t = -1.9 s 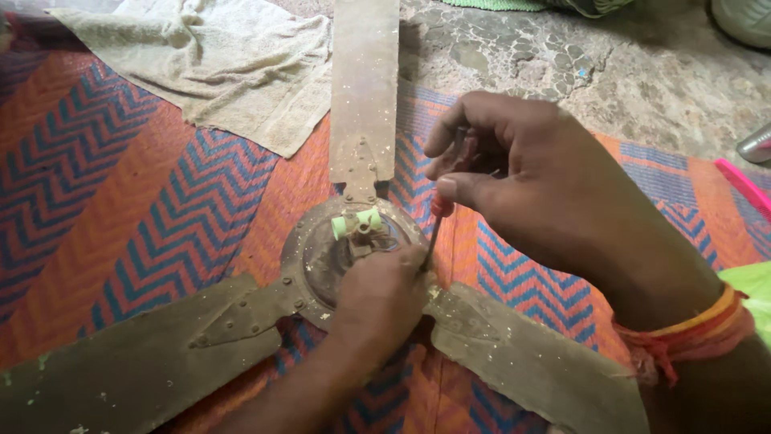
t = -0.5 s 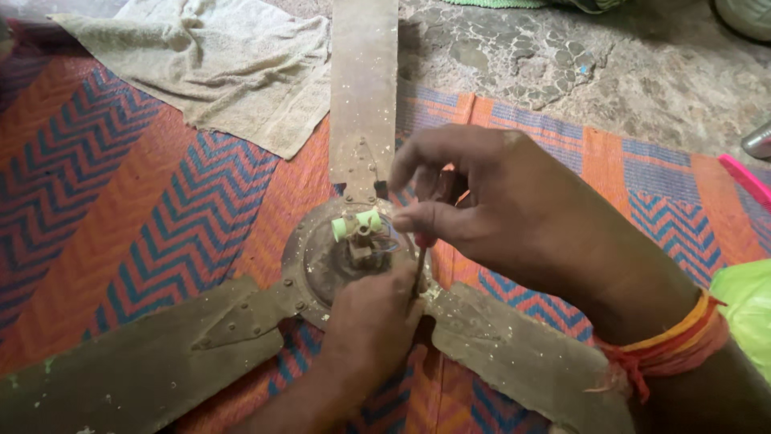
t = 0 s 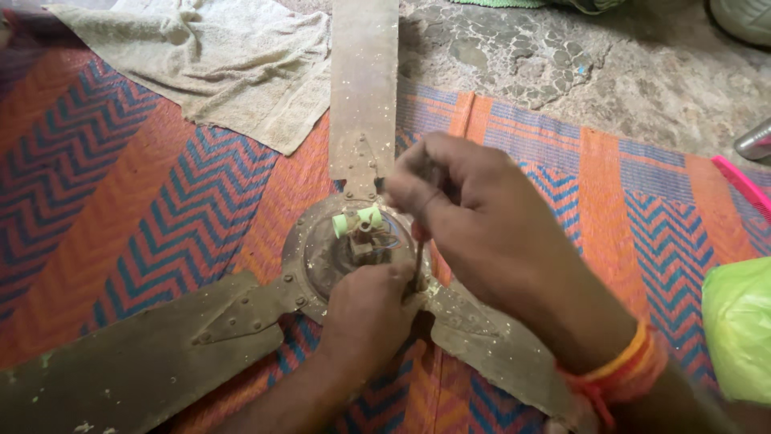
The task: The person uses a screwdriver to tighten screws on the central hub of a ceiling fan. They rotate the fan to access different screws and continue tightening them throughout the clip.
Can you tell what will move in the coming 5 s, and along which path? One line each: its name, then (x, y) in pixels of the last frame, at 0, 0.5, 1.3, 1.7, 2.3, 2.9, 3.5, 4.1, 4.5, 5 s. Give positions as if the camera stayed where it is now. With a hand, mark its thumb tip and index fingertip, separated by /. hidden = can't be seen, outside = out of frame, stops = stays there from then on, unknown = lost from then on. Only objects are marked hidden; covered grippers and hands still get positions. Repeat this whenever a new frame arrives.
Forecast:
red-handled screwdriver: (422, 229) (431, 250) (427, 241) (415, 251) (429, 228) (417, 236) (423, 245) (427, 239) (420, 232) (413, 241)
right hand: (392, 179)/(395, 208) (429, 143)/(452, 221) (392, 215)/(416, 208) (390, 241)/(383, 236) (421, 210)/(399, 191) (400, 218)/(393, 203) (423, 224)/(402, 212) (414, 224)/(395, 213) (413, 216)/(397, 198) (403, 222)/(394, 210)

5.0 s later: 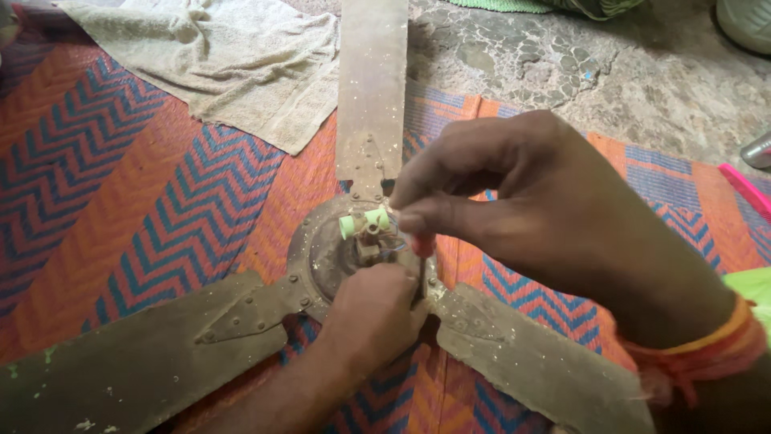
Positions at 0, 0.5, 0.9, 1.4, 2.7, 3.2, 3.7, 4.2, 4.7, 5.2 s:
red-handled screwdriver: (423, 242) (446, 231) (437, 231) (430, 241) (423, 249) (428, 238) (428, 242) (437, 249) (425, 239) (428, 227)
right hand: (414, 224)/(405, 211) (424, 210)/(401, 195) (419, 205)/(404, 201) (417, 226)/(400, 203) (427, 253)/(399, 235) (421, 233)/(396, 209) (422, 248)/(397, 225) (432, 262)/(405, 248) (427, 237)/(390, 199) (409, 246)/(398, 219)

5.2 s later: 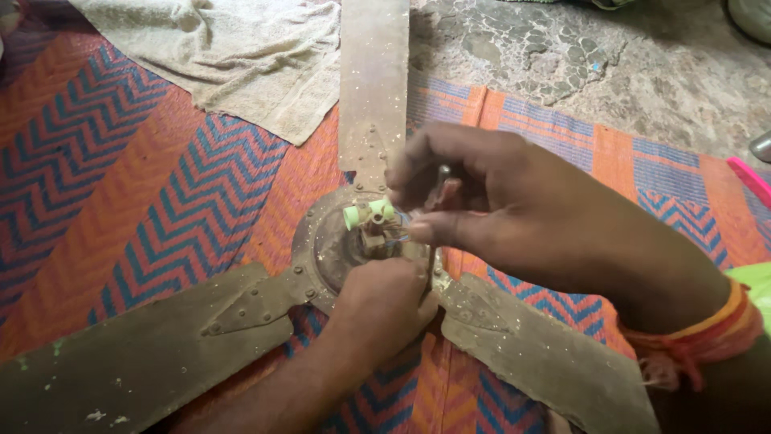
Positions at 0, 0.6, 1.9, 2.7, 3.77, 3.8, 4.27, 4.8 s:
red-handled screwdriver: (438, 217) (439, 235) (306, 213) (302, 211) (276, 227) (278, 226) (273, 225) hidden
left hand: (435, 294)/(415, 291) (434, 300)/(420, 283) (337, 288)/(322, 285) (307, 288)/(309, 281) (342, 293)/(346, 245) (340, 291)/(344, 243) (344, 286)/(342, 215) (329, 289)/(332, 239)
right hand: (419, 236)/(408, 209) (445, 256)/(425, 251) (299, 230)/(279, 138) (305, 230)/(295, 150) (255, 246)/(229, 164) (255, 246)/(230, 165) (255, 246)/(225, 176) (250, 212)/(239, 189)

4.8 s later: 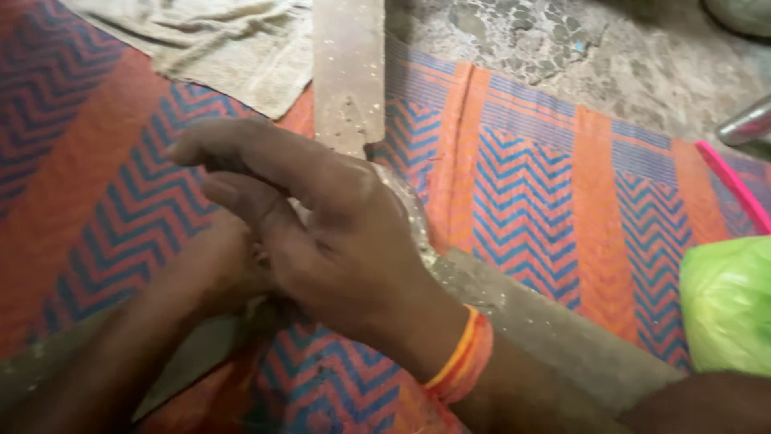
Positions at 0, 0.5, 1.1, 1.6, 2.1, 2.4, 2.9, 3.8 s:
red-handled screwdriver: hidden hidden hidden hidden (251, 208) (216, 216) (217, 195) hidden
left hand: (304, 268)/(306, 216) (308, 226)/(321, 201) (194, 171)/(189, 182) (178, 188)/(222, 240) (302, 284)/(303, 268) (318, 281)/(318, 221) (304, 191)/(317, 171) (318, 231)/(335, 198)
right hand: (210, 186)/(196, 159) (185, 216)/(174, 214) (204, 146)/(198, 192) (181, 142)/(216, 230) (206, 227)/(203, 166) (219, 234)/(155, 180) (206, 224)/(133, 142) (216, 204)/(142, 125)

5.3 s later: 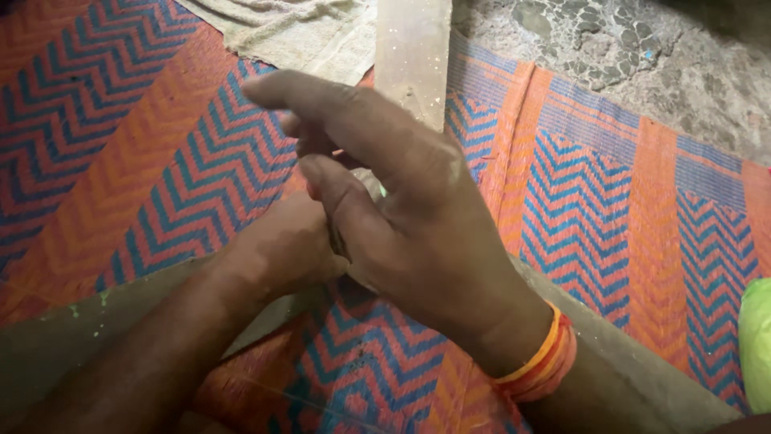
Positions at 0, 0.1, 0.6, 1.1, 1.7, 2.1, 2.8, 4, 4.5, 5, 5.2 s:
red-handled screwdriver: (318, 188) (314, 189) (310, 163) (316, 163) (312, 151) (321, 153) (316, 153) (326, 187) (329, 192) (306, 168) (308, 152)
left hand: (363, 244)/(370, 212) (366, 250)/(376, 213) (375, 259)/(381, 189) (336, 248)/(326, 243) (329, 227)/(335, 210) (329, 234)/(317, 206) (328, 239)/(319, 228) (342, 246)/(331, 231) (339, 248)/(331, 232) (336, 238)/(341, 224) (333, 243)/(323, 241)
right hand: (314, 176)/(271, 94) (303, 172)/(262, 85) (294, 194)/(264, 91) (310, 163)/(287, 55) (293, 167)/(279, 81) (297, 170)/(297, 76) (300, 177)/(280, 80) (307, 155)/(290, 123) (339, 184)/(309, 118) (274, 192)/(265, 93) (296, 170)/(272, 90)

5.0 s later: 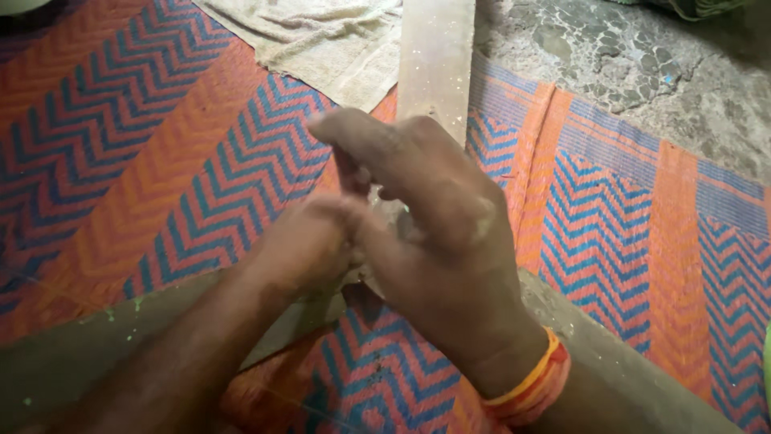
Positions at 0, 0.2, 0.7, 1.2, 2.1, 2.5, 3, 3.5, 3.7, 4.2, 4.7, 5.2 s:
red-handled screwdriver: (354, 188) (357, 173) (368, 163) (375, 155) (365, 172) (368, 166) (368, 167) (369, 173) (368, 159) (372, 156) (365, 169) (357, 161)
left hand: (361, 251)/(365, 236) (357, 255)/(347, 252) (357, 257)/(358, 245) (367, 258)/(353, 241) (370, 256)/(362, 226) (362, 255)/(359, 241) (357, 245)/(357, 231) (360, 252)/(355, 232) (363, 255)/(358, 233) (362, 252)/(353, 242) (366, 256)/(353, 240) (366, 250)/(356, 226)
right hand: (321, 208)/(324, 119) (342, 188)/(331, 116) (328, 175)/(338, 103) (342, 161)/(344, 86) (344, 186)/(320, 119) (341, 181)/(326, 105) (344, 182)/(334, 101) (357, 171)/(341, 93) (355, 176)/(343, 83) (345, 161)/(346, 75) (362, 151)/(354, 59) (336, 168)/(330, 82)

